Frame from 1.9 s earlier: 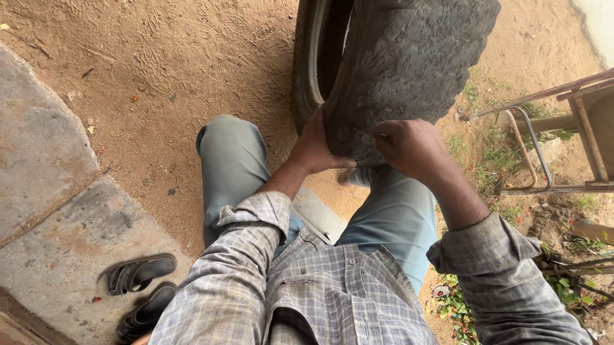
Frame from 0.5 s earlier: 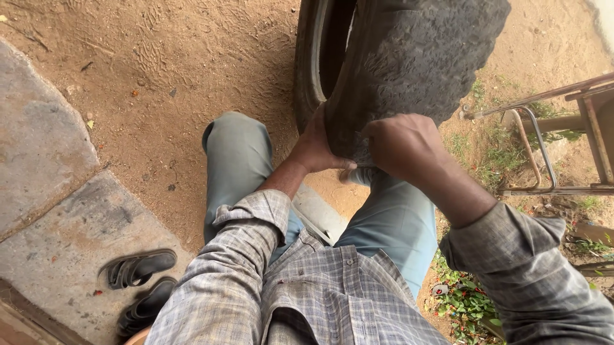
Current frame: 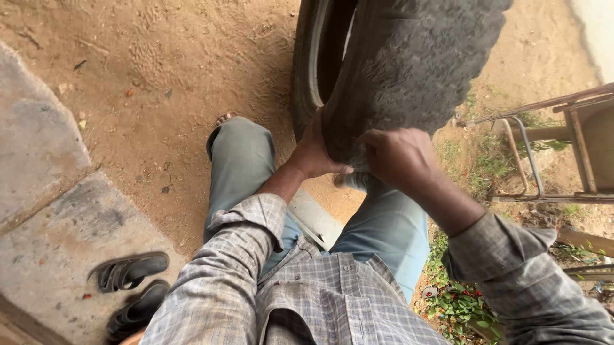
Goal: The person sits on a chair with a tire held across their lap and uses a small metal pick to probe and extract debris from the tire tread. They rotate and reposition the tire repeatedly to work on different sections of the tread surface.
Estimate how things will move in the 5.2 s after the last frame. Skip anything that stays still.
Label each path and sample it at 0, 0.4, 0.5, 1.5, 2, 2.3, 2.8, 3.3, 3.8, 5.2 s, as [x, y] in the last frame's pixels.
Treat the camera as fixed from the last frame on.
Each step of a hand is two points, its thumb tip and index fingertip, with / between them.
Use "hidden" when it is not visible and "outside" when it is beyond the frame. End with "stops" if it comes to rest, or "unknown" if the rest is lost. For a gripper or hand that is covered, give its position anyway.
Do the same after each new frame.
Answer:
right hand: [370, 143]/[364, 143] [373, 142]/[367, 138] [372, 142]/[366, 138] [355, 173]/[365, 148] [369, 158]/[361, 136] [353, 164]/[359, 136] [341, 189]/[360, 161] [335, 191]/[359, 136] [366, 131]/[359, 131] [373, 150]/[372, 142]

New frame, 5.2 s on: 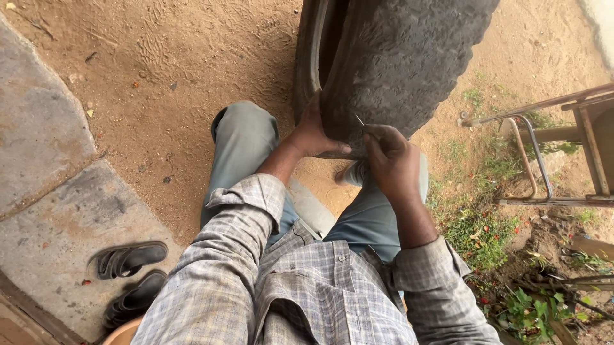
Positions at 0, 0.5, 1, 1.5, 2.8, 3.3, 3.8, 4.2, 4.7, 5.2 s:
worn black tire: [391, 59] [390, 57] [394, 51] [394, 49] [392, 48] [392, 48] [390, 48] [391, 46] [395, 50] [399, 50]
small metal pick: [361, 122] [360, 114] [359, 104] [359, 98] [357, 97] [356, 101] [354, 105] [354, 108] [418, 117] [400, 126]
left hand: [350, 152]/[317, 88] [345, 130]/[325, 84] [353, 115]/[344, 92] [352, 117]/[345, 93] [345, 119]/[340, 96] [340, 122]/[336, 99] [344, 121]/[340, 95] [341, 116]/[329, 89] [363, 62]/[344, 22] [378, 55]/[358, 4]
right hand: [368, 137]/[368, 130] [368, 127]/[368, 118] [366, 109]/[365, 101] [371, 105]/[365, 98] [368, 100]/[361, 96] [351, 115]/[347, 117] [354, 117]/[352, 109] [362, 122]/[362, 114] [415, 130]/[418, 119] [398, 127]/[397, 124]

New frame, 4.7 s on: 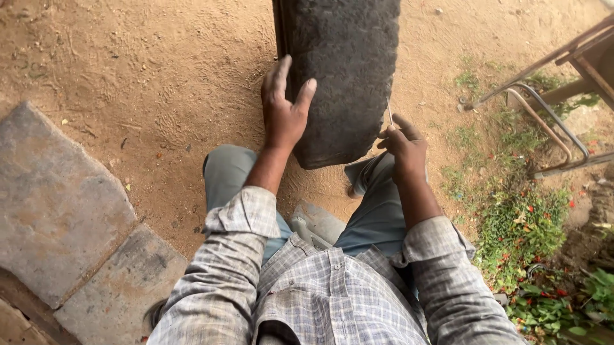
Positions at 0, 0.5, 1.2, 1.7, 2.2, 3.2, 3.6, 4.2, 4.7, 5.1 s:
worn black tire: [339, 65] [342, 64] [325, 23] [314, 48] [340, 60] [318, 93] [338, 81] [323, 93] stops
small metal pick: [390, 115] [388, 126] [389, 123] [384, 122] [382, 129] [380, 144] [394, 151] [400, 147] [394, 145] [373, 145]
left hand: [313, 84]/[287, 57] [322, 75]/[293, 39] [283, 96]/[278, 90] [283, 118]/[291, 116] [284, 120]/[300, 116] [271, 138]/[257, 105] [311, 131]/[285, 95] [300, 83]/[257, 51] stops
right hand: [391, 128]/[393, 116] [386, 128]/[384, 125] [383, 119]/[376, 121] [371, 118]/[361, 126] [355, 113]/[347, 118] [368, 142]/[353, 146] [378, 152]/[369, 157] [382, 152]/[381, 154] [397, 158]/[395, 143] [382, 165]/[378, 149]

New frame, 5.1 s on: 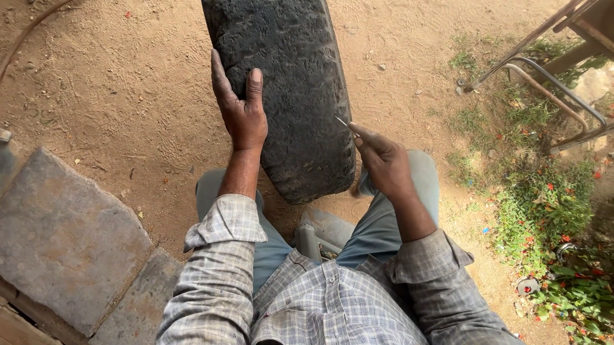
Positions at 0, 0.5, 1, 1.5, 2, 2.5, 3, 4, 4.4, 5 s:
small metal pick: [344, 124] [341, 122] [342, 120] [347, 111] [342, 114] [338, 115] [338, 113] [340, 112] [340, 108] [345, 104]
right hand: [356, 142]/[351, 127] [355, 140]/[351, 127] [354, 132]/[350, 122] [350, 110]/[344, 110] [353, 119]/[348, 114] [345, 127]/[343, 119] [344, 130]/[344, 119] [346, 128]/[345, 119] [349, 118]/[347, 112] [354, 98]/[352, 100]

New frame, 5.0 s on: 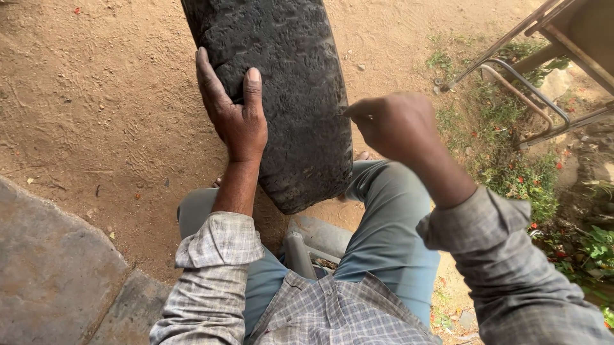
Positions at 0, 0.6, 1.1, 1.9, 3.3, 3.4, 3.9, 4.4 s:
worn black tire: [278, 90] [273, 90] [274, 90] [278, 87] [287, 85] [288, 83] stops
small metal pick: [347, 114] [339, 119] [338, 120] [340, 115] [362, 130] [358, 130] [357, 117] [355, 121]
left hand: [255, 75]/[202, 52] [250, 75]/[196, 55] [249, 74]/[198, 52] [254, 69]/[202, 47] [253, 38]/[202, 13] [255, 32]/[203, 8] [254, 20]/outside [254, 19]/outside
right hand: [358, 107]/[354, 110] [351, 127]/[345, 122] [345, 132]/[343, 123] [343, 135]/[344, 122] [366, 144]/[365, 130] [364, 145]/[363, 130] [362, 136]/[362, 122] [362, 137]/[360, 126]

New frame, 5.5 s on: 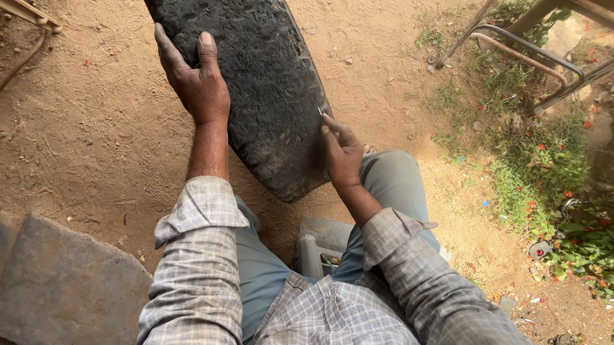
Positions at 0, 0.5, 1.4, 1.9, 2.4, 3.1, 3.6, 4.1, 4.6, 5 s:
worn black tire: [249, 84] [247, 83] [250, 87] [251, 88] [252, 88] [255, 84] [258, 89] [258, 89] [260, 91] [264, 97]
small metal pick: [321, 113] [319, 112] [320, 112] [323, 110] [322, 108] [324, 108] [339, 106] [335, 113] [330, 120] [306, 134]
left hand: [206, 39]/[155, 27] [204, 35]/[152, 24] [201, 33]/[151, 21] [204, 35]/[152, 21] [199, 30]/[148, 15] [200, 31]/[149, 15] [201, 27]/[150, 14] [204, 26]/[154, 15] [203, 27]/[156, 17] [202, 31]/[172, 26]
right hand: [325, 129]/[324, 118] [320, 129]/[320, 116] [328, 124]/[324, 113] [335, 102]/[330, 103] [332, 116]/[326, 111] [330, 115]/[331, 114] [343, 116]/[343, 115] [336, 116]/[338, 117] [336, 129]/[338, 131] [317, 148]/[315, 139]

